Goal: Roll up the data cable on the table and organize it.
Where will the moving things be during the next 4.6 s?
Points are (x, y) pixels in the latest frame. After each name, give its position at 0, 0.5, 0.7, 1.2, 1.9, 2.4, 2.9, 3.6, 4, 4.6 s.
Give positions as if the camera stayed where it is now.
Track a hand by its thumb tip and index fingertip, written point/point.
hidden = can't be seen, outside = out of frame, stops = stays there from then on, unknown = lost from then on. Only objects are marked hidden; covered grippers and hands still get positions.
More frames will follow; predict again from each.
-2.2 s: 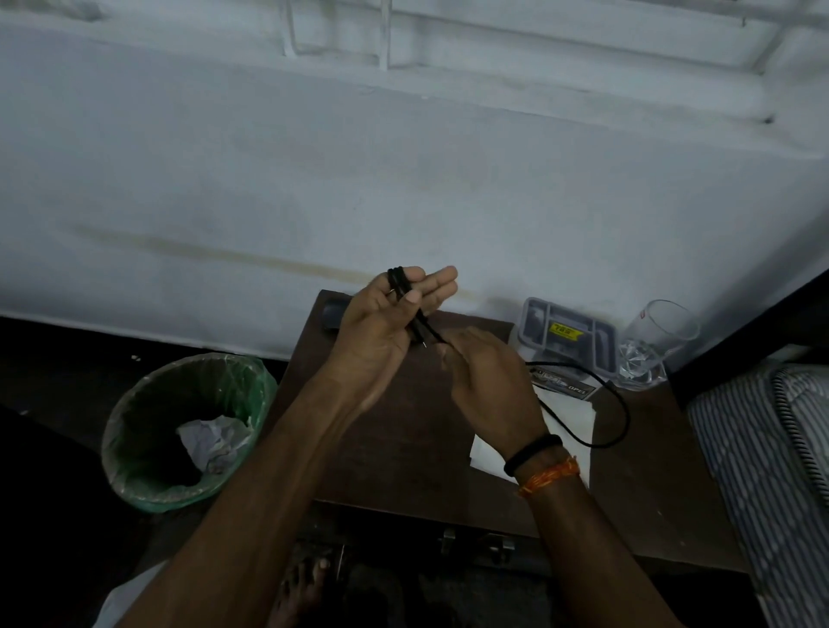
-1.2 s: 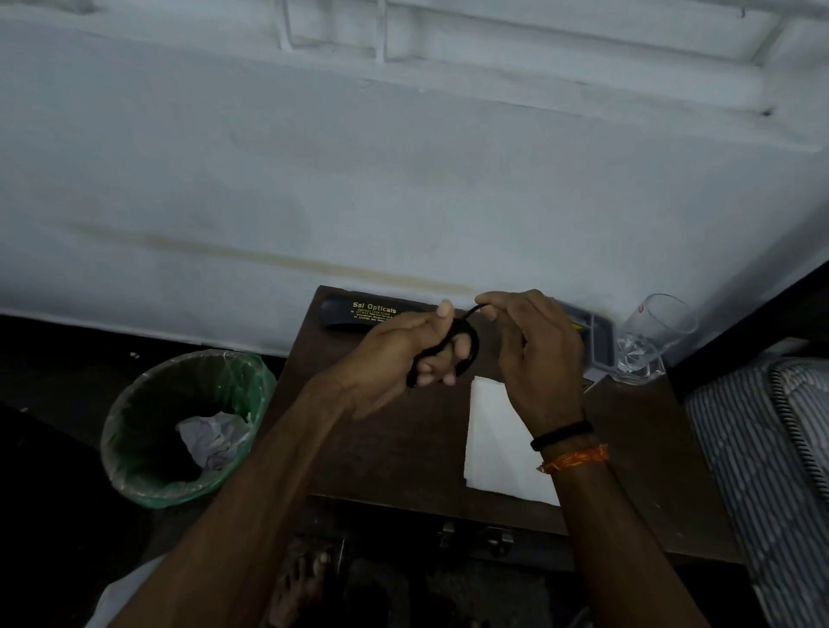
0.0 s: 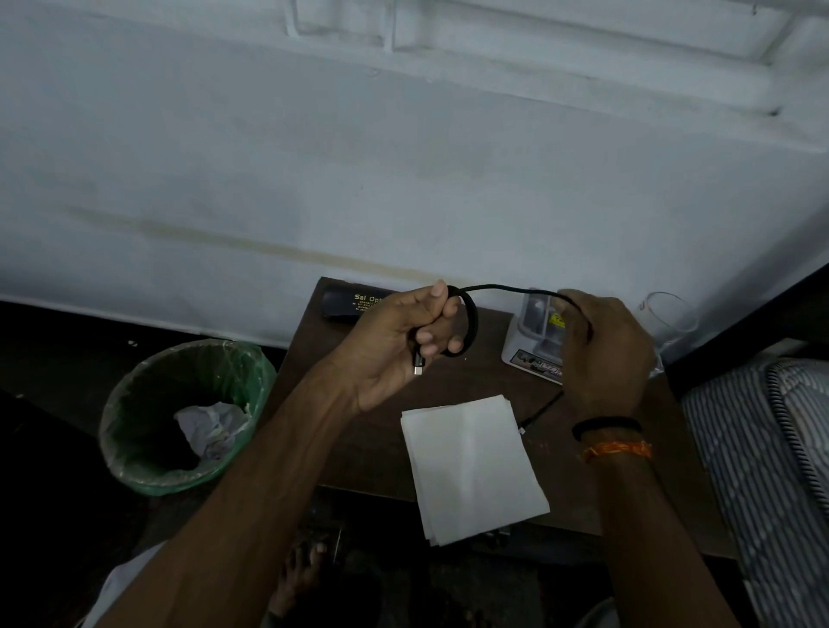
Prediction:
black data cable: (456, 313) (444, 285) (425, 263) (416, 284) (462, 321) (465, 315) (448, 312) (460, 355) (453, 361) (462, 359)
left hand: (448, 286)/(453, 315) (416, 257)/(424, 282) (392, 244)/(406, 251) (419, 264)/(433, 256) (465, 316)/(480, 348) (456, 288)/(475, 311) (459, 311)/(471, 304) (464, 309)/(469, 356) (457, 315)/(470, 357) (465, 306)/(467, 350)
right hand: (573, 303)/(570, 295) (562, 282)/(563, 262) (517, 300)/(509, 320) (443, 361)/(464, 391) (499, 314)/(490, 326) (507, 310)/(502, 333) (463, 368)/(447, 371) (475, 342)/(467, 352) (473, 334)/(463, 334) (473, 319)/(472, 327)

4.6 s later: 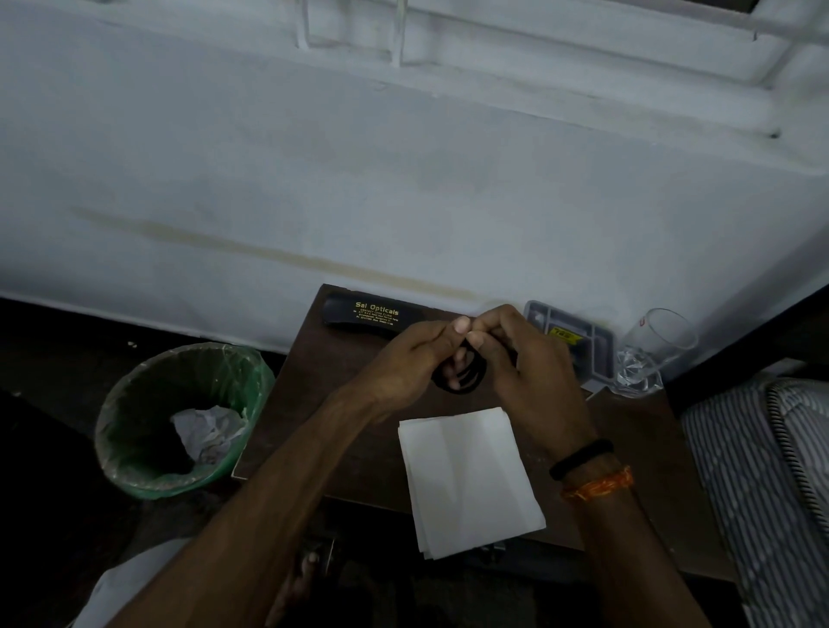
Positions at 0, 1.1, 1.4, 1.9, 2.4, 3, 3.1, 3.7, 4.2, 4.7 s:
black data cable: (461, 370) (485, 355) (482, 358) (473, 380) (480, 368) (483, 370) (484, 369) (473, 351) (463, 365) (468, 349)
left hand: (466, 318)/(466, 361) (466, 357)/(490, 320) (454, 386)/(470, 313) (455, 367)/(482, 323) (464, 355)/(487, 309) (459, 365)/(488, 306) (454, 360)/(486, 305) (454, 340)/(460, 292) (454, 352)/(451, 297) (452, 327)/(466, 325)
right hand: (473, 330)/(471, 339) (493, 348)/(471, 327) (489, 349)/(471, 340) (508, 359)/(486, 362) (499, 339)/(486, 341) (498, 340)/(492, 338) (496, 343)/(494, 337) (455, 375)/(466, 333) (482, 360)/(474, 341) (511, 331)/(516, 323)

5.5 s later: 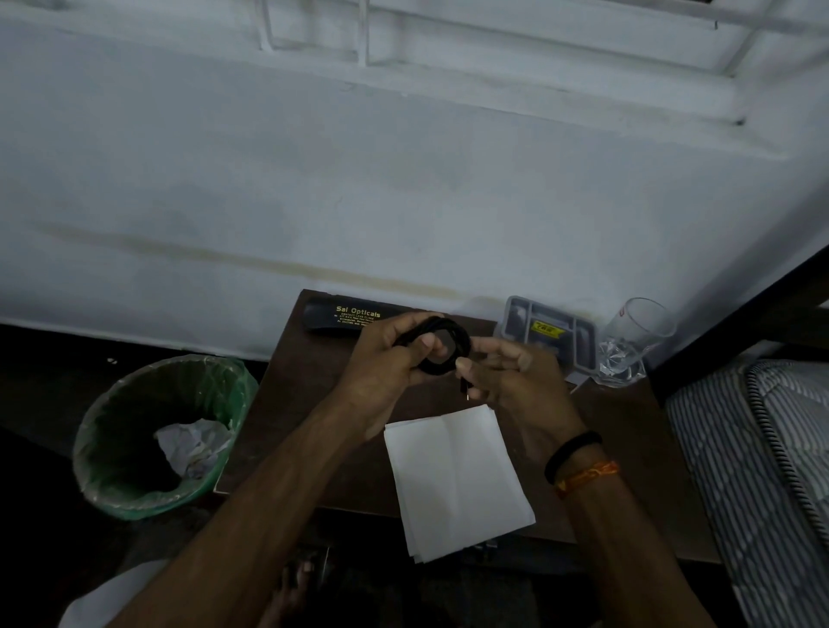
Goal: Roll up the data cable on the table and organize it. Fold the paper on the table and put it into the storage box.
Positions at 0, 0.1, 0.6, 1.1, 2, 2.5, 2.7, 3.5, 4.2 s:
black data cable: (440, 344) (443, 344) (455, 359) (454, 366) (438, 326) (440, 333) stops
white paper napkin: (457, 482) (457, 482) (457, 482) (457, 482) (457, 482) (457, 482) (457, 482) (435, 439) (450, 423)
left hand: (437, 338)/(451, 321) (440, 336)/(455, 319) (436, 353)/(448, 357) (429, 358)/(429, 353) (410, 396)/(403, 369) (407, 413)/(404, 386) (407, 423)/(407, 389) (381, 395)/(384, 369) (369, 393)/(379, 379)
right hand: (462, 362)/(464, 345) (462, 360)/(463, 346) (465, 359)/(464, 357) (456, 373)/(458, 375) (453, 331)/(463, 335) (476, 349)/(470, 361) (495, 406)/(503, 399) (448, 414)/(473, 391) (484, 375)/(484, 368)

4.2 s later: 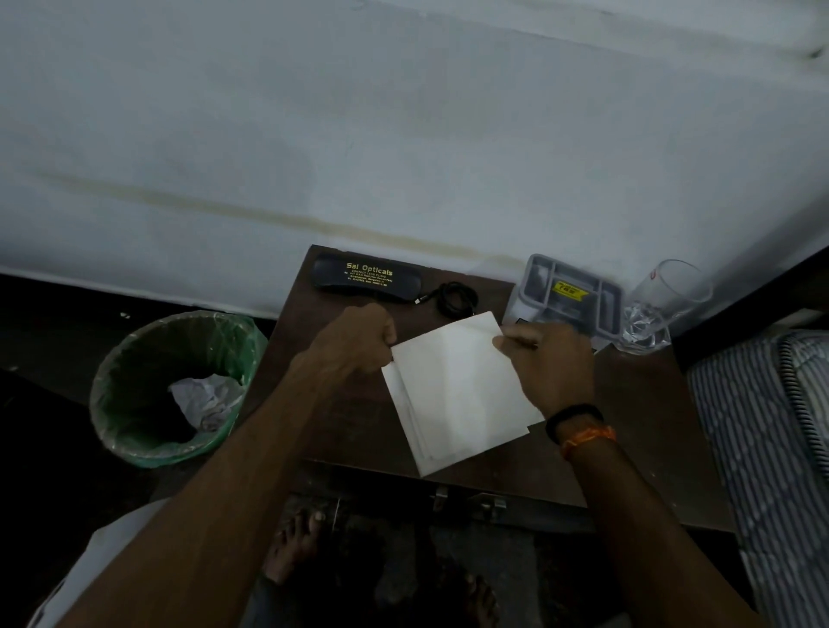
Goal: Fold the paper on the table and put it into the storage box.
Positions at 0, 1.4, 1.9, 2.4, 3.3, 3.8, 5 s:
white paper napkin: (464, 386) (465, 347) (466, 343) (450, 334) (436, 330) (430, 336) (507, 299)
left hand: (380, 354)/(390, 339) (437, 348)/(440, 320) (447, 342)/(441, 313) (442, 302)/(457, 305) (442, 334)/(466, 319) (412, 271)/(449, 294) (493, 280)/(488, 286)
right hand: (501, 338)/(501, 331) (470, 357)/(479, 318) (461, 362)/(474, 324) (466, 339)/(475, 301) (421, 342)/(438, 269) (427, 342)/(440, 277) (514, 323)/(507, 307)

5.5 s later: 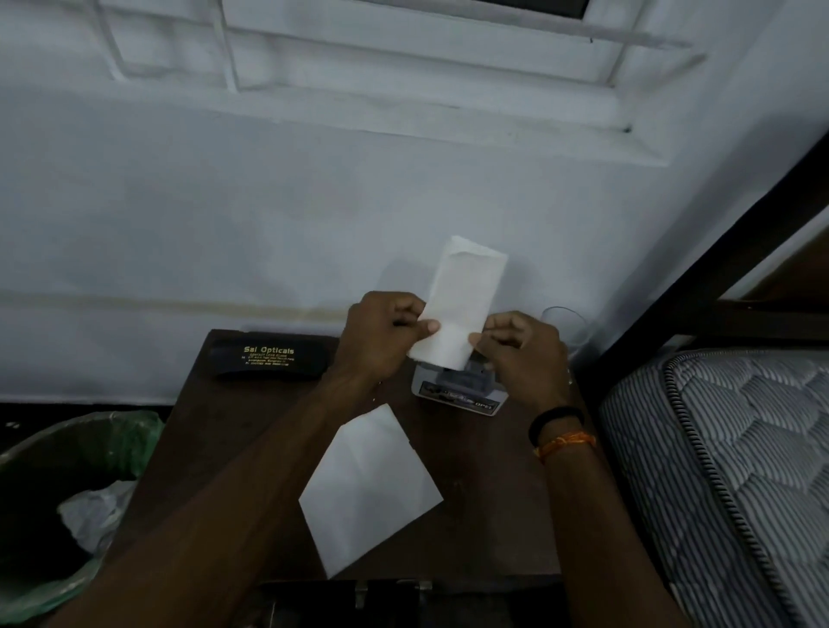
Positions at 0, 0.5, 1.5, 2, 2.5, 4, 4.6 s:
white paper napkin: (459, 303) (498, 286) (495, 296) (489, 297) (488, 298) (477, 314) (475, 315)
left hand: (437, 321)/(431, 323) (470, 305)/(454, 306) (465, 325)/(465, 309) (463, 326)/(450, 314) (466, 326)/(453, 314) (462, 327)/(451, 312) (403, 344)/(401, 342)
right hand: (474, 336)/(481, 328) (509, 311)/(512, 315) (493, 327)/(502, 327) (490, 335)/(499, 332) (491, 331)/(501, 327) (492, 330)/(507, 309) (478, 320)/(475, 319)

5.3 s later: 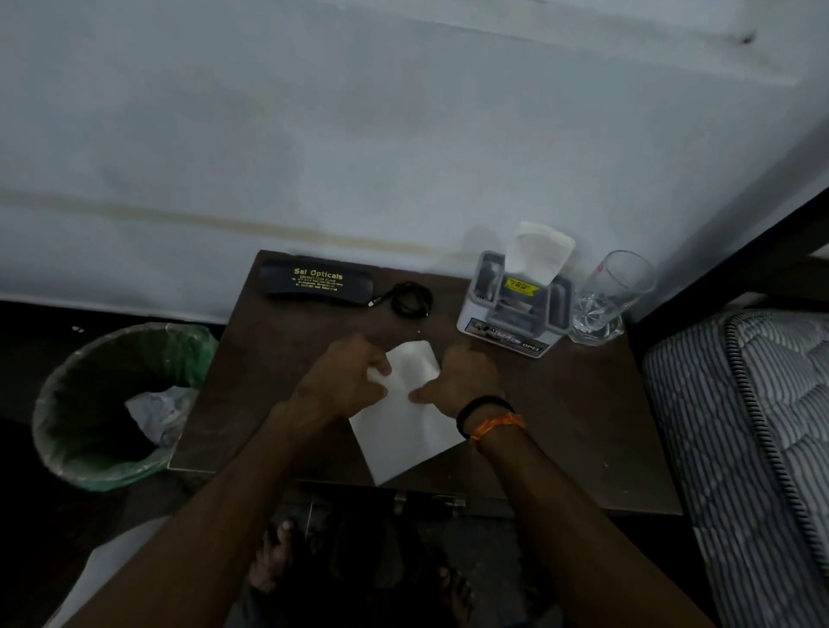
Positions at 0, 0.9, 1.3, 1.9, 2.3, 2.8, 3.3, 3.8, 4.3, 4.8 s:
white paper napkin: (405, 414) (405, 363) (410, 302) (406, 289) (403, 304) (411, 339) (435, 312) (540, 248) (553, 250) (542, 258)
left hand: (383, 387)/(387, 365) (384, 350)/(390, 329) (361, 297)/(368, 288) (351, 301)/(365, 284) (377, 290)/(374, 284) (394, 283)/(392, 287) (419, 307)/(404, 300) (497, 272)/(509, 257) (515, 273)/(521, 268) (509, 277)/(510, 244)
right hand: (410, 396)/(446, 364) (421, 341)/(432, 324) (426, 331)/(424, 304) (457, 317)/(440, 294) (429, 332)/(431, 323) (421, 317)/(425, 323) (447, 334)/(454, 327) (537, 270)/(548, 285) (547, 277)/(559, 292) (544, 290)/(551, 296)

